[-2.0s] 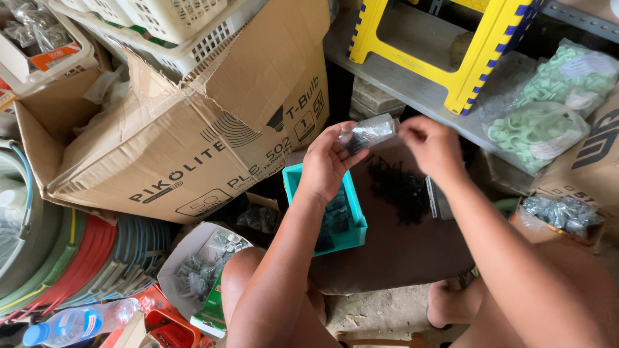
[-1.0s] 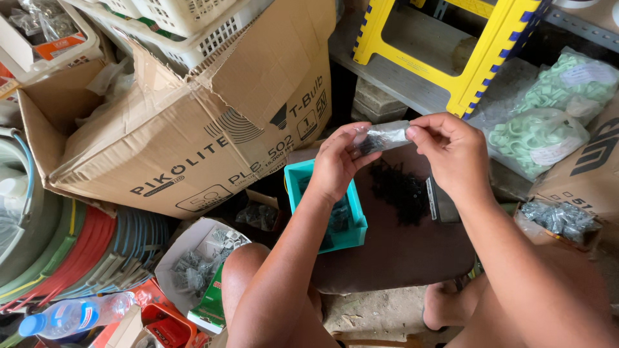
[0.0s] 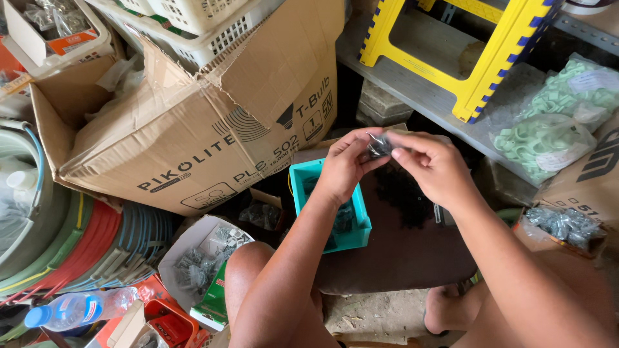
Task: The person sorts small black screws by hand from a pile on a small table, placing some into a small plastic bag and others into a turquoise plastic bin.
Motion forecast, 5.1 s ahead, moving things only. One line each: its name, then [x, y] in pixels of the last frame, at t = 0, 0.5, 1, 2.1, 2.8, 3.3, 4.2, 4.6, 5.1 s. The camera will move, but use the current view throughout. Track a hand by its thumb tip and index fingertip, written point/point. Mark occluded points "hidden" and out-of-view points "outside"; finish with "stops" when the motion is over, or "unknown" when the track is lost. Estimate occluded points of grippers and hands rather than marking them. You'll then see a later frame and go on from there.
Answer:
left hand: [368, 138]/[380, 128] [352, 134]/[362, 127] [351, 133]/[362, 126] [351, 132]/[364, 125] [361, 136]/[373, 129] [365, 138]/[377, 129] [374, 137]/[389, 133] [368, 138]/[380, 133] [353, 134]/[363, 127]
right hand: [392, 151]/[386, 135] [404, 148]/[404, 143] [388, 195]/[384, 192] [424, 131]/[423, 123] [416, 132]/[408, 125] [404, 141]/[404, 127] [390, 145]/[391, 136] [402, 142]/[403, 135] [425, 126]/[421, 121]

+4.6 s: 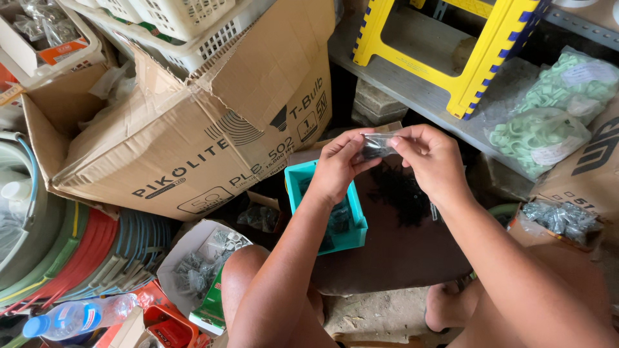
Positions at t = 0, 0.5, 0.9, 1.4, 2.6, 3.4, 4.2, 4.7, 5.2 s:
small clear plastic bag of black screws: [378, 145] [372, 136] [371, 138] [369, 135] [375, 141] [378, 142] [386, 150] [386, 148] [379, 158]
left hand: [360, 138]/[371, 132] [345, 134]/[355, 127] [343, 134]/[353, 127] [341, 134]/[351, 126] [352, 137]/[364, 128] [355, 136]/[365, 130] [381, 151]/[379, 141] [377, 148]/[375, 147] [374, 151]/[374, 146]
right hand: [394, 141]/[395, 134] [416, 124]/[411, 120] [409, 189]/[411, 190] [398, 177]/[400, 182] [390, 139]/[387, 130] [392, 140]/[397, 125] [392, 146]/[395, 146] [396, 133]/[393, 134] [387, 151]/[382, 142]

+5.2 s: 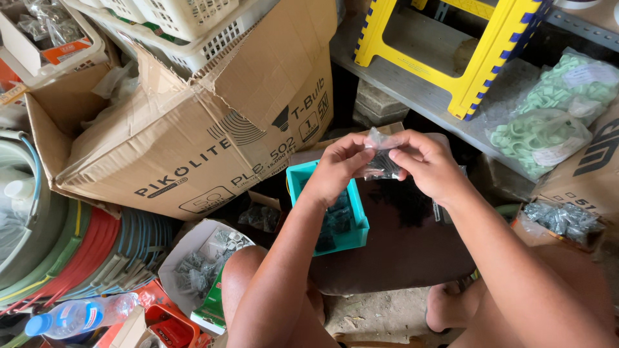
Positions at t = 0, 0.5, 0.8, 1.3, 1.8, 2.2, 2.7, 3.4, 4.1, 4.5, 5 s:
small clear plastic bag of black screws: [381, 158] [378, 167] [374, 164] [337, 217] hidden hidden hidden hidden hidden hidden hidden
small clear plastic bag, nearly empty: hidden hidden hidden hidden hidden hidden hidden hidden [388, 141] [376, 151] [374, 159]
left hand: [377, 151]/[376, 146] [369, 155]/[370, 150] [359, 159]/[362, 154] [329, 185]/[321, 171] [328, 176]/[323, 162] [333, 174]/[327, 161] [360, 180]/[356, 167] [372, 182]/[367, 169] [382, 145]/[379, 146] [379, 143]/[379, 141] [375, 146]/[376, 147]
right hand: [389, 151]/[385, 142] [391, 188]/[378, 156] [381, 165]/[378, 157] [342, 218]/[346, 211] [339, 218]/[342, 223] [340, 213]/[342, 208] [443, 187]/[451, 185] [447, 157]/[450, 158] [402, 155]/[405, 150] [372, 186]/[377, 178] [403, 201]/[402, 197]

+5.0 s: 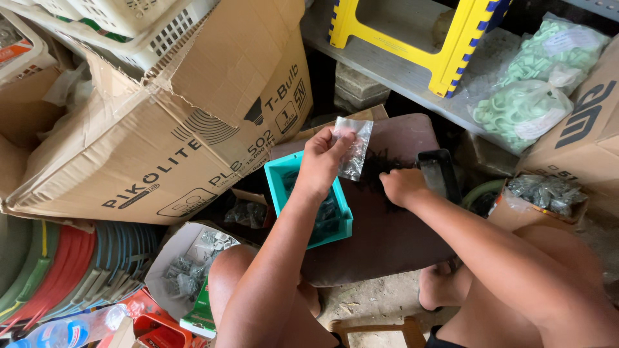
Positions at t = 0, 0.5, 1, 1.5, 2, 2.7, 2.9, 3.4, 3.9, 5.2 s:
small clear plastic bag, nearly empty: [352, 148] [354, 149] [355, 141] [354, 138] [365, 151] [365, 151] [364, 150] [367, 132] [358, 127] [352, 126]
left hand: [353, 134]/[354, 135] [359, 136]/[354, 142] [352, 130]/[360, 135] [347, 129]/[360, 141] [370, 146]/[363, 133] [374, 151]/[368, 135] [378, 154]/[371, 133] [338, 121]/[358, 113] [325, 116]/[342, 112] [318, 116]/[335, 111]
right hand: [389, 185]/[389, 182] [385, 187]/[391, 184] [373, 151]/[375, 146] [377, 129]/[379, 122] [398, 120]/[399, 110] [378, 148]/[378, 137] [378, 146]/[377, 146] [388, 133]/[389, 129] [407, 112]/[404, 111] [389, 123]/[388, 115]

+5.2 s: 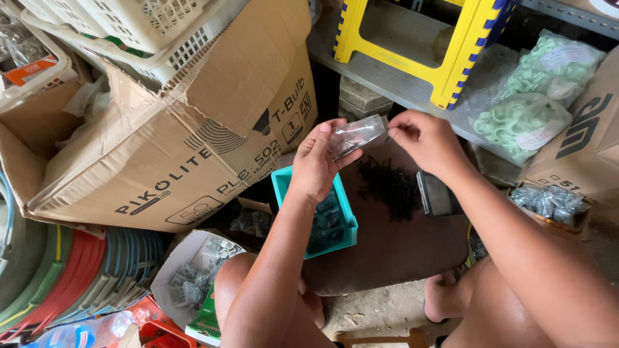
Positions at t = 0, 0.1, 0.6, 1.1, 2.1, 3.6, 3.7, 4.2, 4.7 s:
small clear plastic bag, nearly empty: [357, 135] [360, 136] [365, 138] [364, 141] [368, 144] [356, 136] [356, 136] [353, 134] [362, 138]
left hand: [324, 126]/[341, 121] [326, 126]/[343, 122] [338, 128]/[355, 124] [340, 128]/[357, 127] [341, 127]/[360, 123] [325, 125]/[342, 122] [325, 124]/[341, 121] [322, 124]/[337, 120] [338, 129]/[353, 124]
right hand: [393, 133]/[392, 125] [400, 125]/[401, 113] [380, 147]/[379, 133] [378, 153]/[374, 147] [383, 152]/[375, 146] [383, 186]/[375, 184] [385, 180]/[369, 176] [389, 131]/[390, 121] [380, 148]/[376, 136]

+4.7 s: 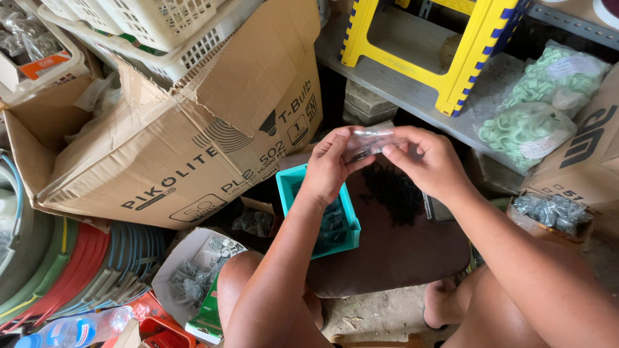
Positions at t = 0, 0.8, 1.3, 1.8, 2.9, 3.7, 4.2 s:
left hand: [346, 131]/[360, 127] [338, 130]/[353, 128] [335, 128]/[349, 126] [333, 128]/[347, 125] [345, 131]/[358, 126] [349, 134]/[362, 131] [339, 128]/[352, 125]
right hand: [387, 151]/[383, 139] [392, 141]/[387, 132] [387, 170]/[387, 172] [390, 184]/[387, 183] [407, 129]/[410, 119] [371, 161]/[364, 147] [388, 149]/[381, 138]

